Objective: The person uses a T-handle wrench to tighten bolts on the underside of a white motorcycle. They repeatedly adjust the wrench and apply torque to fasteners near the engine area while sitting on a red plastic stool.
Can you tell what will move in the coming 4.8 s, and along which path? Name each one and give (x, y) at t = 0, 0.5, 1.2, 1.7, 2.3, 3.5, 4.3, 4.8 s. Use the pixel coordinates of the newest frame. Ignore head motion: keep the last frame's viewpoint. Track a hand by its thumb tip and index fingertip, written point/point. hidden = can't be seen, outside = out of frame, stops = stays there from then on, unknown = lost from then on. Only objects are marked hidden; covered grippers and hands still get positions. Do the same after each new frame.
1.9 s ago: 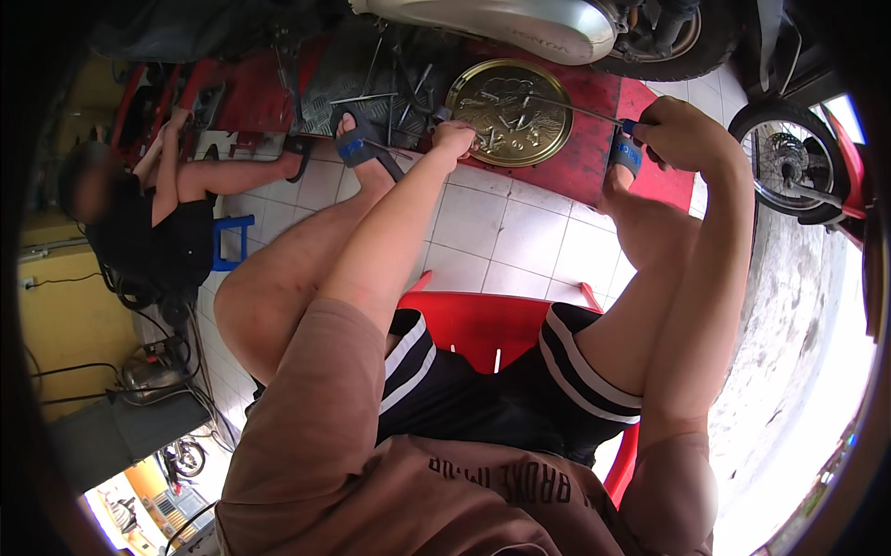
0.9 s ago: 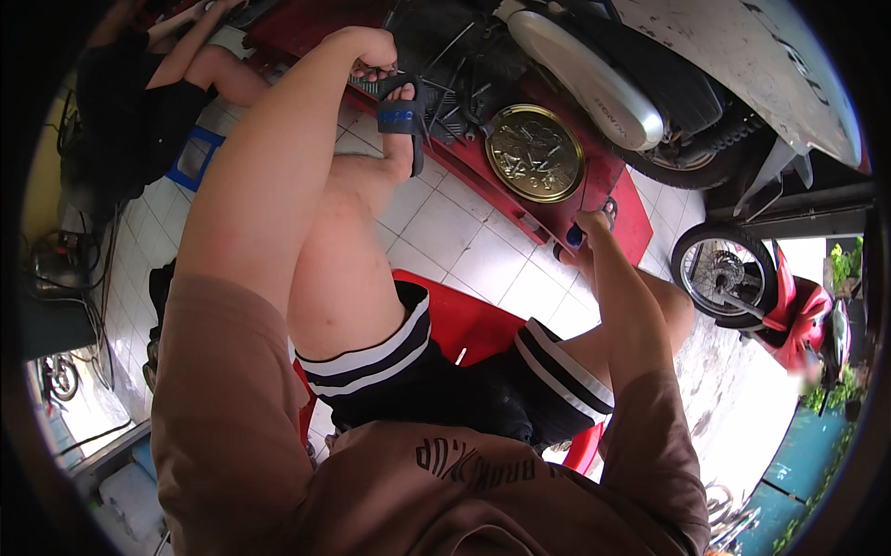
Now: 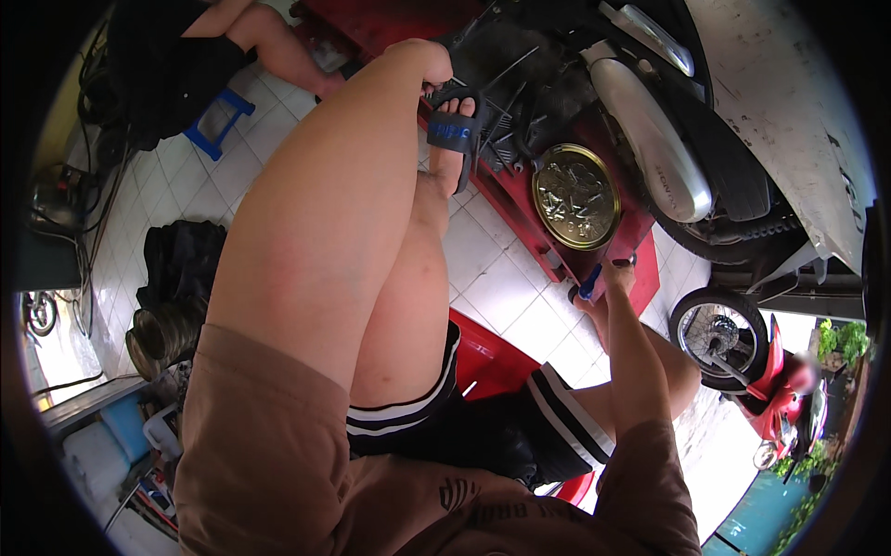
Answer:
steel T-handle wrench: (515, 65) (515, 65) (515, 65) (515, 65) (513, 82) (745, 307) (670, 256) (659, 253)
small steel bolt: hidden hidden hidden hidden hidden hidden (643, 62) (623, 63)
left hand: (437, 82)/(432, 88) (432, 84)/(426, 89) (437, 93)/(431, 100) (411, 95)/(408, 96) (414, 99)/(410, 95) (658, 35)/(653, 48) (653, 42)/(653, 54) (633, 47)/(628, 54)
right hand: (605, 257)/(616, 264) (495, 181)/(496, 176) (503, 128)/(502, 124) (486, 94)/(486, 92) (499, 85)/(509, 80) (724, 349)/(699, 378) (664, 306)/(642, 331) (659, 308)/(636, 328)

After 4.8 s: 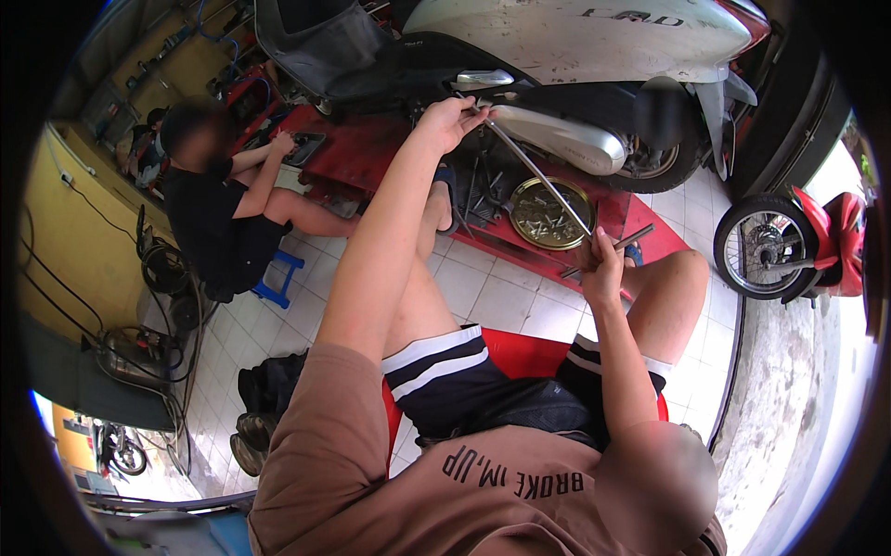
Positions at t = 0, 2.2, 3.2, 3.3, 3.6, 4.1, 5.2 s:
steel T-handle wrench: (551, 189) (602, 224) (615, 208) (618, 207) (615, 200) (617, 207) (616, 199)
left hand: (473, 97)/(478, 101) (620, 163)/(619, 154) (616, 165)/(609, 163) (617, 165)/(609, 164) (625, 223)/(608, 219) (597, 273)/(598, 264) (582, 284)/(587, 233)
right hand: (601, 227)/(601, 255) (583, 251)/(574, 257) (597, 231)/(588, 231) (597, 229)/(588, 229) (603, 207)/(594, 208) (584, 218)/(591, 230) (590, 204)/(593, 217)

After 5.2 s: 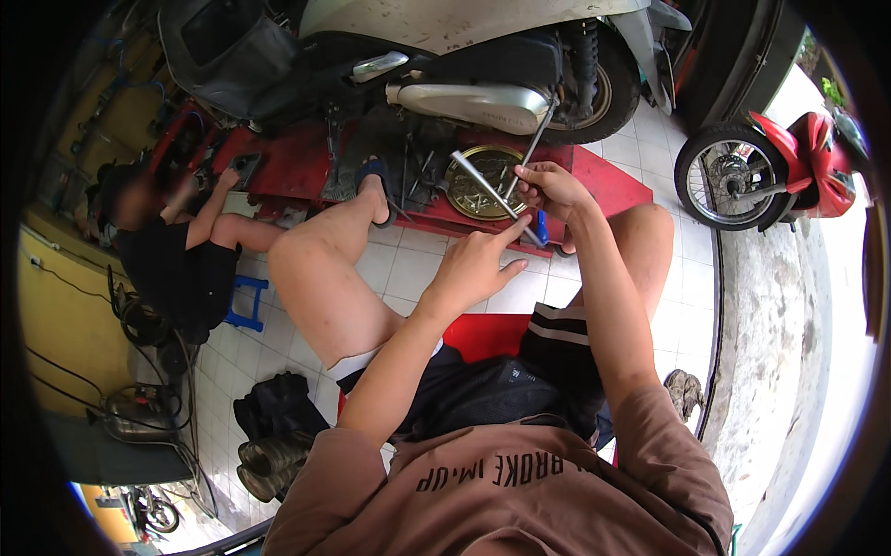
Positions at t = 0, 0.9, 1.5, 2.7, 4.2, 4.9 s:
steel T-handle wrench: (526, 158) (524, 160) (526, 163) (525, 165) (539, 187) (555, 195)
left hand: (517, 256)/(511, 200) (513, 256)/(497, 207) (521, 257)/(505, 204) (535, 223)/(534, 226) (460, 237)/(475, 212) (332, 194)/(355, 177)
right hand: (515, 167)/(520, 180) (523, 159)/(524, 168) (527, 155)/(526, 164) (523, 161)/(518, 169) (528, 193)/(540, 204) (548, 165)/(554, 181)

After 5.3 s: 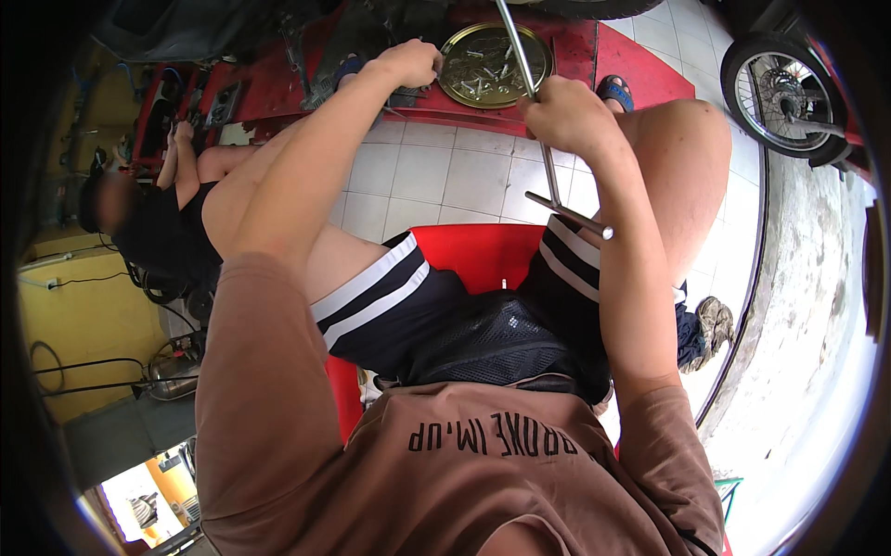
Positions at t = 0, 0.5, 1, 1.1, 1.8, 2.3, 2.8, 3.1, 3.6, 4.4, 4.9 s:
steel T-handle wrench: (535, 104) (481, 125) (505, 113) (511, 111) (480, 94) (476, 92) (480, 89) (481, 89) (475, 118) (520, 89) (519, 77)
small steel bolt: hidden hidden (456, 15) (451, 3) outside outside outside outside (429, 27) hidden hidden
left hand: (428, 75)/(436, 68) (462, 87)/(468, 83) (457, 18)/(460, 19) (450, 5)/(454, 5) outside outside outside outside (436, 32)/(441, 32) (485, 4)/(491, 5) outside
right hand: (526, 104)/(534, 110) (500, 155)/(507, 159) (504, 127)/(521, 137) (504, 120)/(523, 130) (481, 113)/(505, 124) (477, 114)/(498, 125) (480, 110)/(504, 121) (479, 112)/(503, 124) (464, 123)/(479, 145) (499, 89)/(502, 108) (498, 79)/(502, 100)

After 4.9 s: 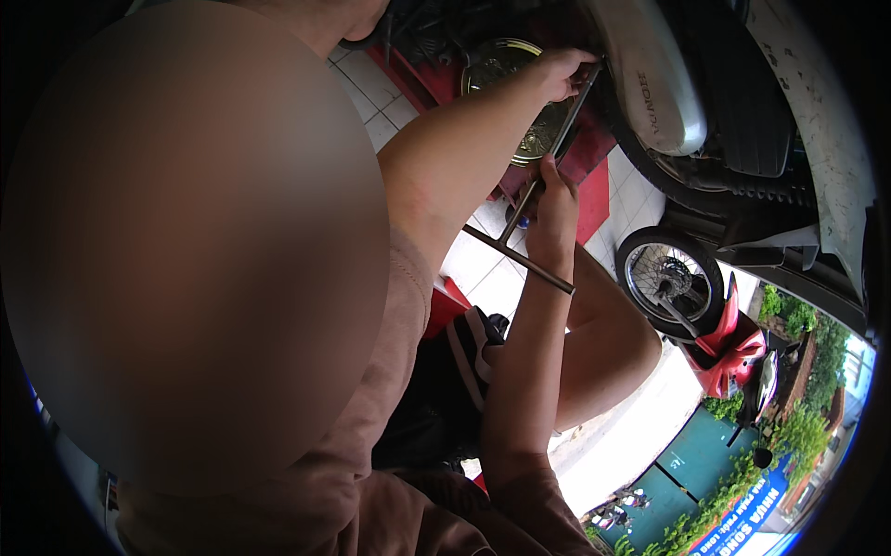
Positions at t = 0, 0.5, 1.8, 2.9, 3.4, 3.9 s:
steel T-handle wrench: (548, 156) (527, 120) (536, 102) (539, 95) (557, 90) (555, 86)
left hand: (594, 56)/(597, 63) (586, 48)/(592, 59) (534, 67)/(493, 49) (505, 164)/(463, 97) (542, 177)/(514, 90) (507, 195)/(486, 119)
right hand: (548, 156)/(529, 175) (535, 115)/(513, 123) (493, 81)/(486, 92) (511, 74)/(514, 86) (523, 72)/(524, 79) (527, 74)/(528, 80)

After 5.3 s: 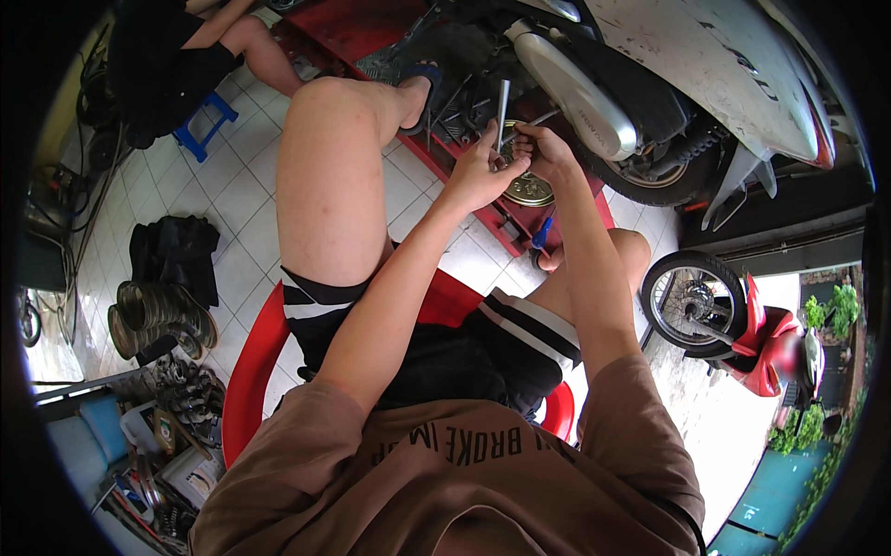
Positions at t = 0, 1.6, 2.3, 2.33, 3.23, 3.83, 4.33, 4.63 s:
steel T-handle wrench: (523, 129) (524, 133) (521, 134) (521, 133) (508, 158) (540, 166) (585, 208) (573, 204)
left hand: (526, 164)/(495, 127) (498, 162)/(503, 142) (495, 142)/(496, 157) (494, 141)/(495, 154) (482, 192)/(459, 182) (486, 197)/(481, 193) (418, 64)/(426, 58) (449, 91)/(450, 84)
right hand: (516, 124)/(521, 129) (519, 127)/(522, 132) (514, 129)/(517, 134) (513, 129)/(517, 134) (500, 151)/(501, 163) (543, 163)/(549, 183) (566, 177)/(574, 194) (562, 189)/(566, 205)

